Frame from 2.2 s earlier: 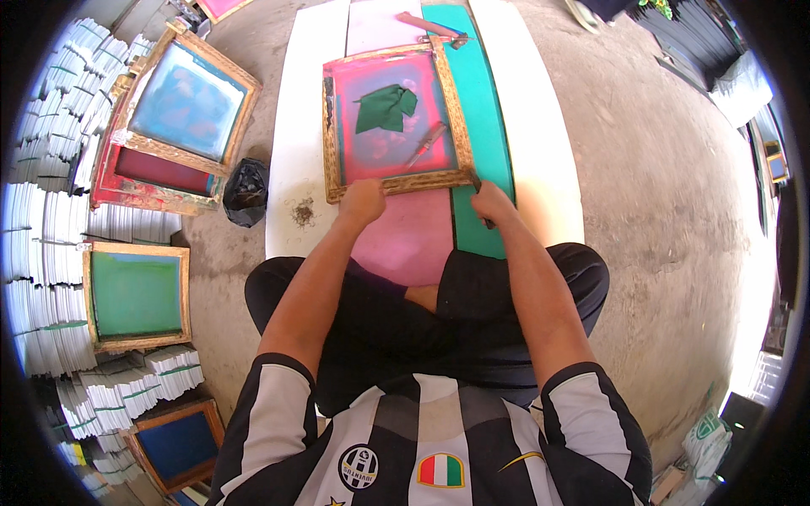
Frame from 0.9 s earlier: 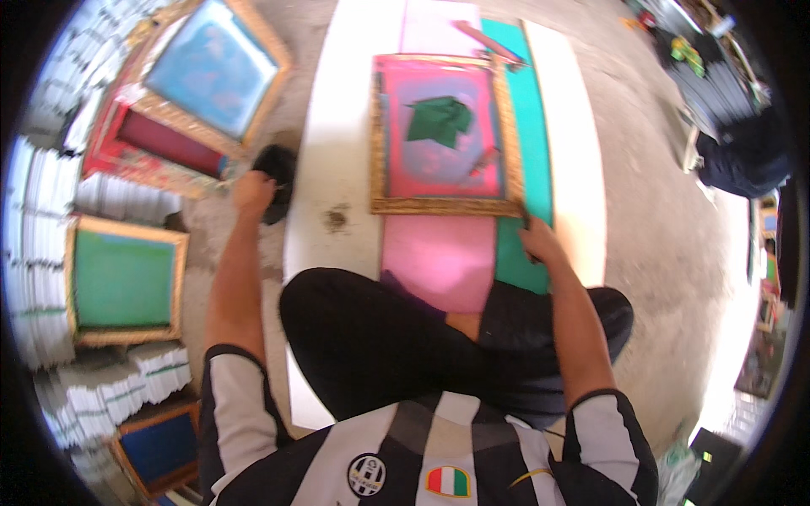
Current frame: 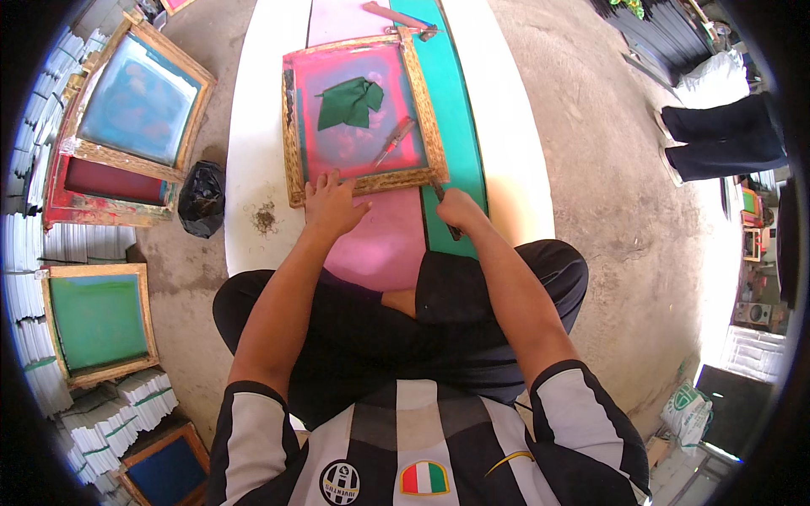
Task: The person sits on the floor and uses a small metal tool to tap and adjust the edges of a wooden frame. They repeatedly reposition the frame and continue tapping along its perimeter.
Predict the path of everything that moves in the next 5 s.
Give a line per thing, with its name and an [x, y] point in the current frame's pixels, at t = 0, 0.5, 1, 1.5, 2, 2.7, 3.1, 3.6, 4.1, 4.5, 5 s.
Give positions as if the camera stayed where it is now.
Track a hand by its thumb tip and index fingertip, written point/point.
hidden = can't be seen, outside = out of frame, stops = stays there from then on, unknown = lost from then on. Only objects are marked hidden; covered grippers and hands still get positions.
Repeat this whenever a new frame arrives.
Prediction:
dark metal pliers: [445, 207] [445, 210] [446, 210] [442, 205] [442, 208] [413, 223] [419, 223] [437, 209] stops
left hand: [367, 205]/[351, 180] [371, 207]/[352, 186] [371, 209]/[351, 183] [367, 210]/[352, 178] [367, 208]/[352, 178] [383, 203]/[379, 204] [379, 200]/[374, 200] [270, 209]/[267, 207] [340, 218]/[337, 217] [369, 222]/[364, 215] [369, 225]/[369, 215]
right hand: [446, 208]/[448, 212] [442, 207]/[443, 209] [445, 209]/[445, 210] [440, 206]/[440, 209] [431, 208]/[433, 206] [410, 240]/[401, 227] [412, 232]/[404, 224] [423, 210]/[426, 207] [421, 207]/[425, 207] [422, 210]/[425, 207] [429, 211]/[434, 210]

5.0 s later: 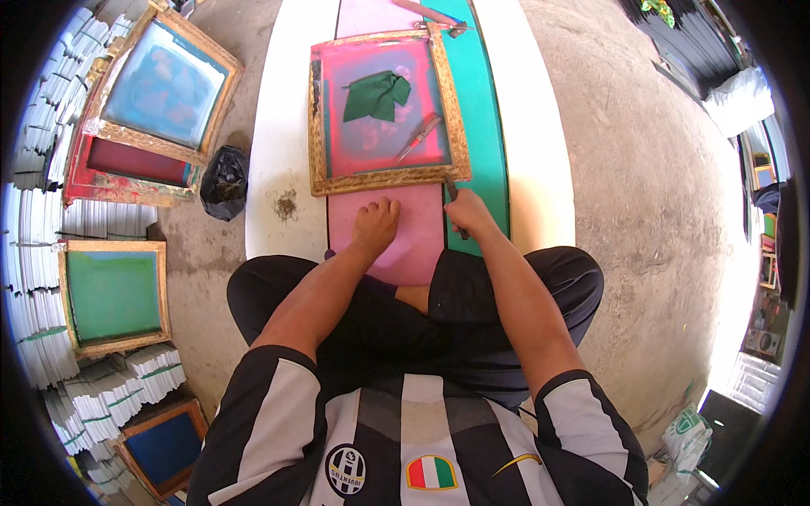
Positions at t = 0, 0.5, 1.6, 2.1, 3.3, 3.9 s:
dark metal pliers: [456, 206] [456, 204] [455, 210] [439, 211] [461, 205] [465, 204]
left hand: [389, 218]/[390, 208] [388, 213]/[388, 208] [281, 191]/[275, 188] [366, 181]/[362, 170] [291, 190]/[286, 188] [306, 185]/[301, 185]
right hand: [450, 208]/[455, 207] [445, 203]/[448, 204] [444, 200]/[445, 201] [426, 207]/[424, 209] [450, 203]/[455, 205] [460, 201]/[461, 203]

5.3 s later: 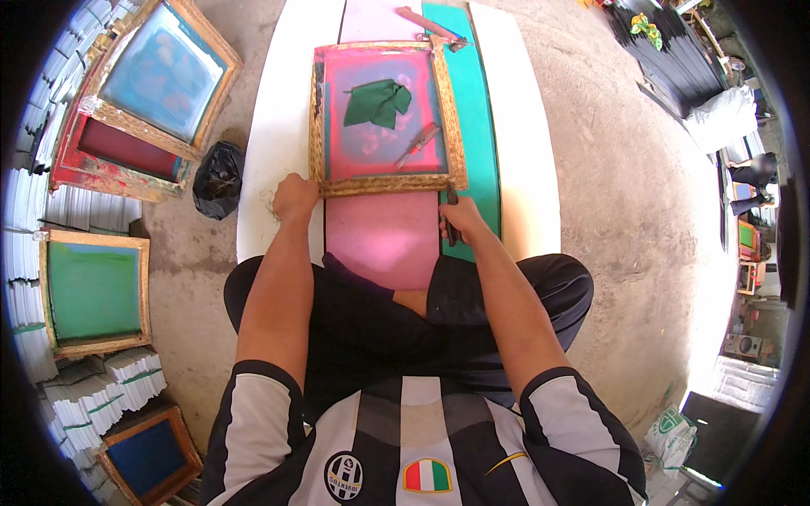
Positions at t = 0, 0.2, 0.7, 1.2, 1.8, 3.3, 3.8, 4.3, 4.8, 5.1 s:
dark metal pliers: [452, 213] [443, 216] [418, 232] [447, 219] [460, 208] [419, 221] [459, 205] [466, 209] [468, 201] [459, 199]
left hand: [308, 183]/[301, 187] [354, 183]/[349, 176] [395, 204]/[391, 206] [358, 182]/[354, 184] [283, 196]/[276, 195] [396, 201]/[390, 201] [339, 173]/[331, 178] [322, 174]/[313, 178] stops
right hand: [442, 210]/[442, 211] [432, 214]/[430, 214] [410, 240]/[407, 235] [438, 222]/[440, 223] [459, 208]/[459, 212] [416, 232]/[412, 226] [450, 206]/[455, 204] [455, 203]/[461, 207] stops

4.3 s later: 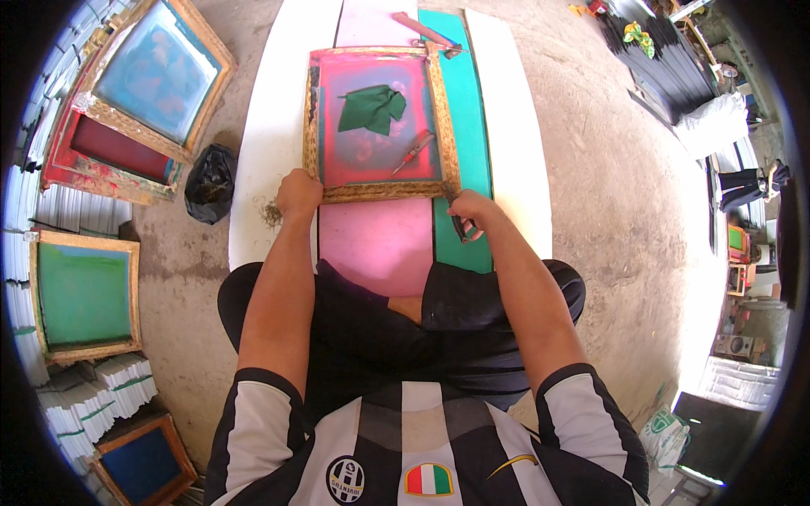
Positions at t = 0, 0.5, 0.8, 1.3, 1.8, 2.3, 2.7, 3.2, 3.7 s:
dark metal pliers: [458, 216] [461, 208] [451, 206] [435, 211] [405, 217] [423, 225] [461, 198] [470, 206] [454, 199]
left hand: [315, 180]/[306, 184] [315, 181]/[307, 185] [313, 181]/[304, 185] [276, 189]/[264, 199] [394, 192]/[391, 201] [364, 189]/[355, 193] [279, 195]/[270, 194] [284, 196]/[273, 196] [288, 173]/[276, 181]
right hand: [447, 210]/[453, 214] [451, 210]/[457, 217] [448, 211]/[452, 215] [429, 218]/[435, 218] [404, 230]/[409, 225] [414, 228]/[416, 228] [468, 210]/[467, 207] [467, 207]/[468, 211] [459, 211]/[460, 214]

